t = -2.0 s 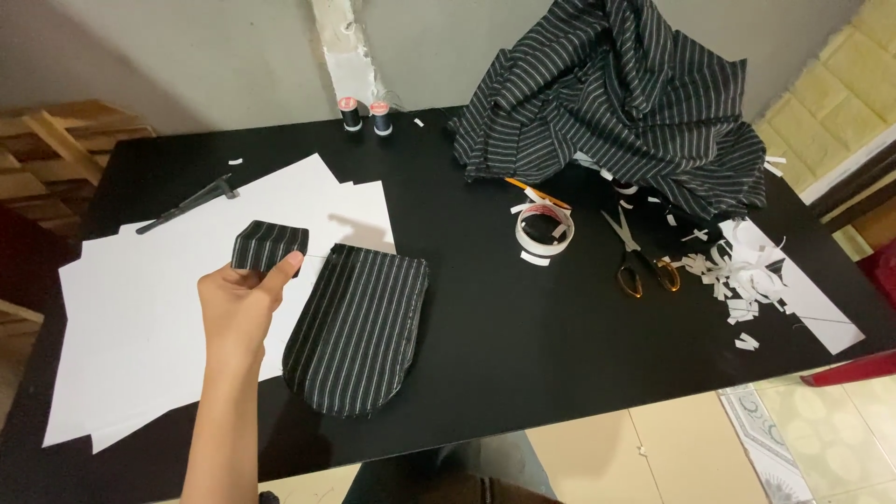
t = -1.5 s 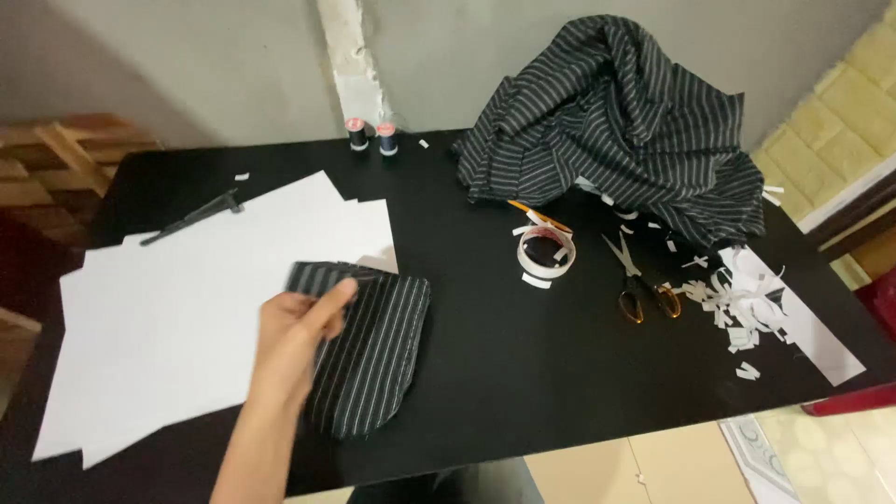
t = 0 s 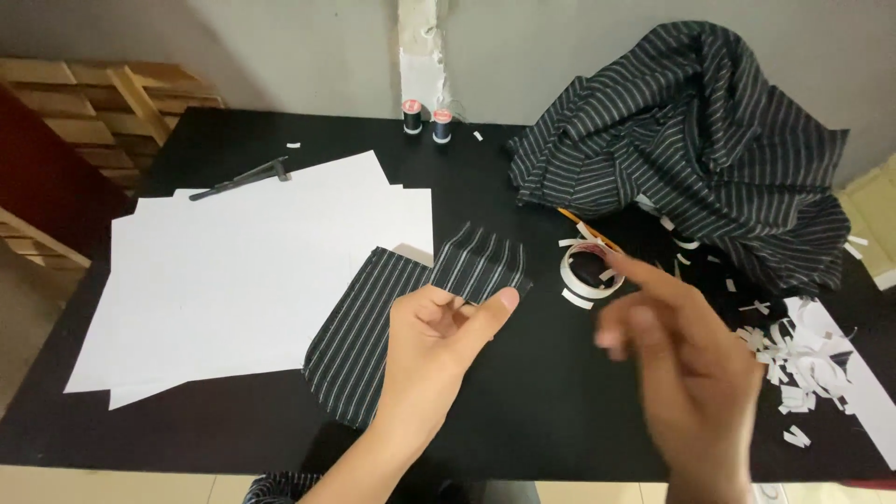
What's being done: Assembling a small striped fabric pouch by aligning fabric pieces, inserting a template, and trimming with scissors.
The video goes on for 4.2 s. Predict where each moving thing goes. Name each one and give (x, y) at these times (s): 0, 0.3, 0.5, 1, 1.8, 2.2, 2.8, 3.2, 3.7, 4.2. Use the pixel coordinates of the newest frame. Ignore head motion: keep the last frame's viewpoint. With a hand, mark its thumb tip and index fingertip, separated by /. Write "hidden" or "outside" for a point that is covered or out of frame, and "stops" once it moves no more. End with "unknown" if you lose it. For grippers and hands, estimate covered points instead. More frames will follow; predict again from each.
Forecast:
small striped fabric piece with white backing: (480, 266) (483, 280) (483, 280) (495, 288) (468, 285) (458, 291) (468, 295) (486, 294) (482, 295) (492, 296)
left hand: (511, 292)/(456, 350) (523, 315)/(462, 381) (525, 323)/(536, 325) (526, 331)/(535, 334) (532, 334)/(501, 360) (524, 328)/(517, 341) (529, 325)/(510, 340) (525, 313)/(471, 351) (526, 317)/(452, 353) (470, 331)/(477, 299)
right hand: (641, 303)/(618, 272) (565, 333)/(561, 328) (559, 338)/(560, 331) (565, 348)/(563, 331) (572, 351)/(555, 340) (565, 342)/(546, 338) (569, 321)/(546, 322) (558, 311)/(565, 326) (550, 308)/(544, 333) (534, 294)/(561, 311)

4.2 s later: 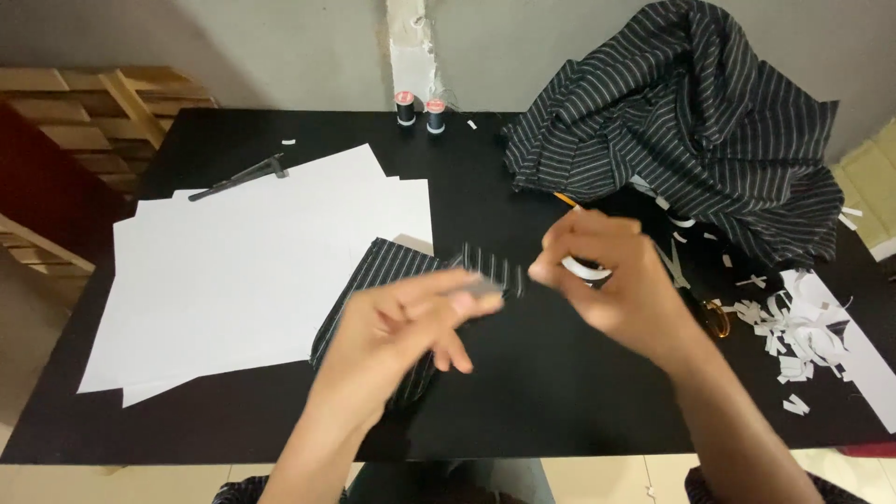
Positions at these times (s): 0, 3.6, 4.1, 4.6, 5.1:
small striped fabric piece with white backing: (487, 274) (147, 248) (217, 238) (305, 243) (409, 281)
scissors with black and amber handles: (686, 291) (686, 291) (683, 294) (673, 295) (496, 353)
left hand: (467, 308)/(473, 278) (85, 318)/(102, 230) (169, 198)/(169, 190) (290, 203)/(301, 189) (410, 232)/(420, 222)
right hand: (528, 271)/(555, 286) (705, 362)/(699, 345) (671, 315)/(701, 339) (675, 315)/(656, 329) (517, 368)/(555, 381)

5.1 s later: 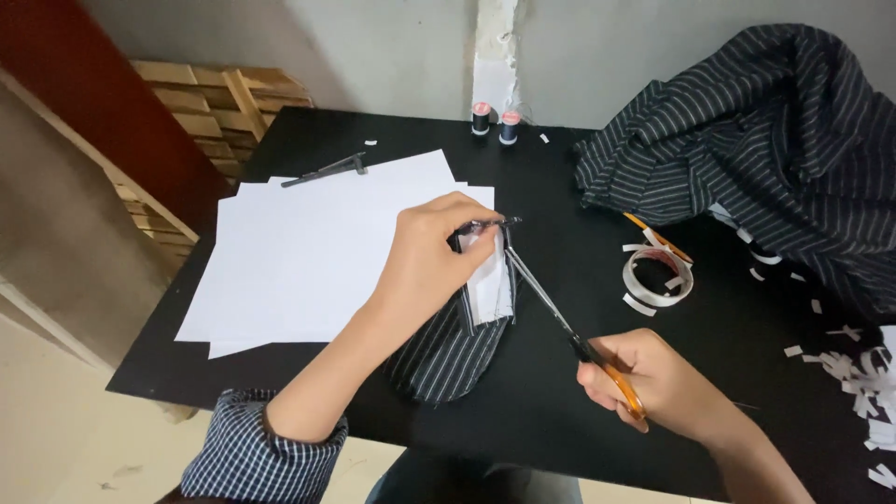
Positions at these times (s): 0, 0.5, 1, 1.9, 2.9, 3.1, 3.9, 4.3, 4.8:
small striped fabric piece with white backing: (487, 274) (493, 287) (487, 289) (500, 304) (491, 238) (493, 234) (503, 239) (517, 274) (525, 290)
scissors with black and amber handles: (580, 343) (580, 329) (584, 330) (614, 319) (643, 312) (614, 303) (630, 342) (617, 324) (634, 321)
left hand: (494, 230)/(504, 221) (500, 248)/(509, 239) (495, 246)/(503, 238) (528, 267)/(509, 285) (498, 227)/(510, 205) (504, 236)/(517, 216) (502, 200)/(505, 184) (517, 233)/(526, 217) (546, 263)/(551, 235)
right hand: (580, 376)/(619, 394) (575, 359)/(623, 387) (577, 368)/(629, 391) (636, 318)/(648, 337) (626, 363)/(695, 350) (594, 353)/(662, 339) (613, 397)/(661, 391) (628, 361)/(638, 388) (636, 356)/(672, 383)

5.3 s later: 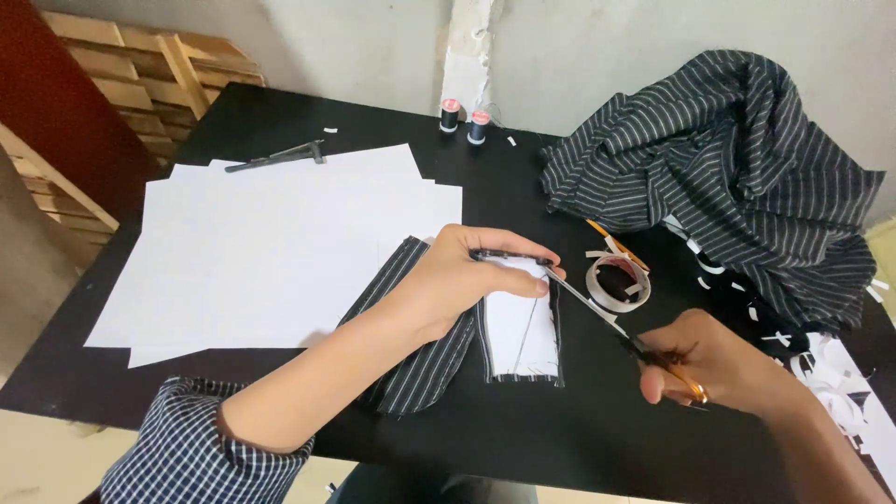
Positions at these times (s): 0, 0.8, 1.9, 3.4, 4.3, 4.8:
small striped fabric piece with white backing: (519, 319) (460, 263) (433, 287) stops
scissors with black and amber handles: (630, 343) (505, 279) stops
left hand: (546, 289)/(557, 259) (477, 238)/(459, 215) (496, 311)/(503, 301) (506, 420)/(501, 435) (514, 390)/(508, 391) (517, 397)/(517, 404)
right hand: (625, 385)/(663, 402) (522, 264)/(530, 257) (546, 303)/(543, 304) (521, 400)/(522, 414) (538, 396)/(579, 425) (533, 435)/(574, 436)

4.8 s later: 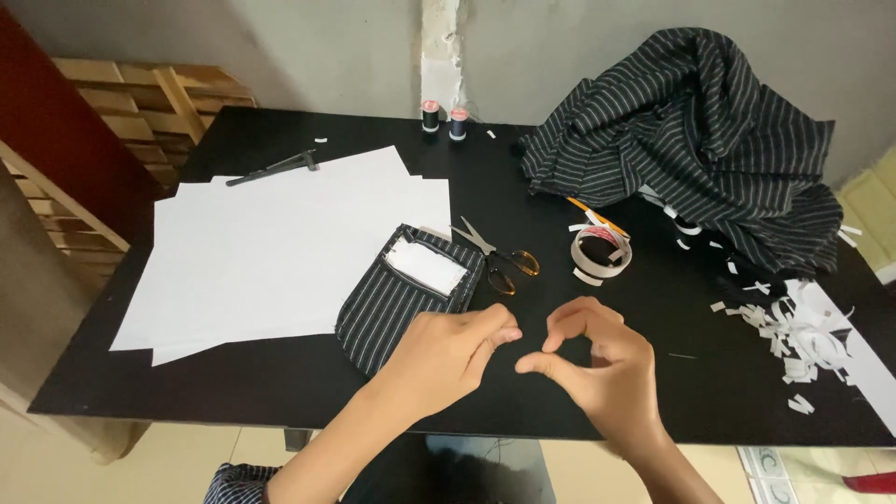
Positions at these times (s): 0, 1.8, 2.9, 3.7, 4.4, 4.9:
small striped fabric piece with white backing: (426, 266) (426, 266) (426, 266) (451, 269) (466, 317) (479, 321)
left hand: (500, 332)/(501, 338) (317, 361)/(347, 380) (389, 261)/(376, 250) (418, 287)/(436, 278) (447, 296)/(445, 268) (458, 309)/(458, 292)

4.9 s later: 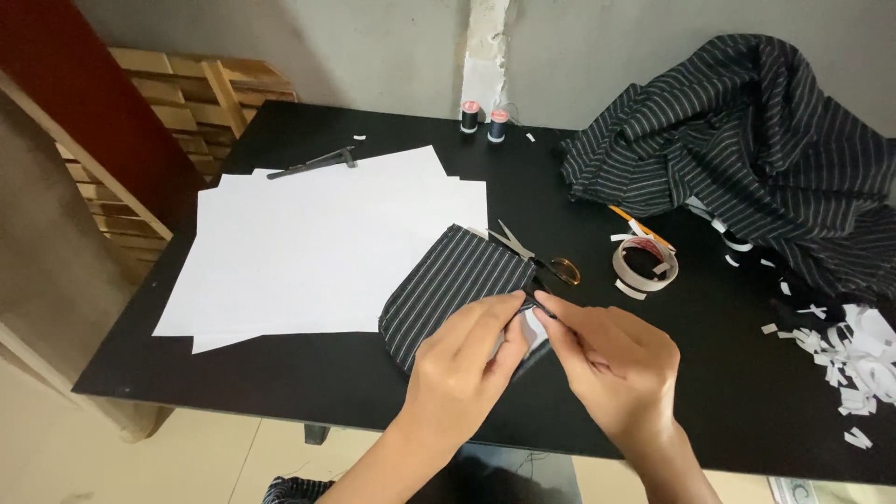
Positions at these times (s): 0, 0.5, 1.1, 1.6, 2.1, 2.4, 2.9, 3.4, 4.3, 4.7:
small striped fabric piece with white backing: (529, 330) (557, 346) (589, 344) (683, 352) (771, 357) (704, 388) (603, 344) (619, 322) (578, 341) (554, 311)
left hand: (519, 320)/(520, 302) (541, 335)/(539, 324) (559, 339)/(574, 317) (653, 500)/(658, 478) (549, 498)/(556, 478) (627, 412)/(659, 375) (551, 341)/(546, 273) (581, 336)/(585, 314) (555, 310)/(561, 299) (517, 271)/(520, 272)
right hand: (546, 311)/(547, 300) (564, 343)/(566, 328) (575, 330)/(600, 328) (684, 283)/(685, 282) (711, 293)/(732, 298) (654, 303)/(658, 317) (635, 289)/(637, 279) (594, 331)/(612, 321) (581, 328)/(580, 311) (597, 346)/(581, 301)

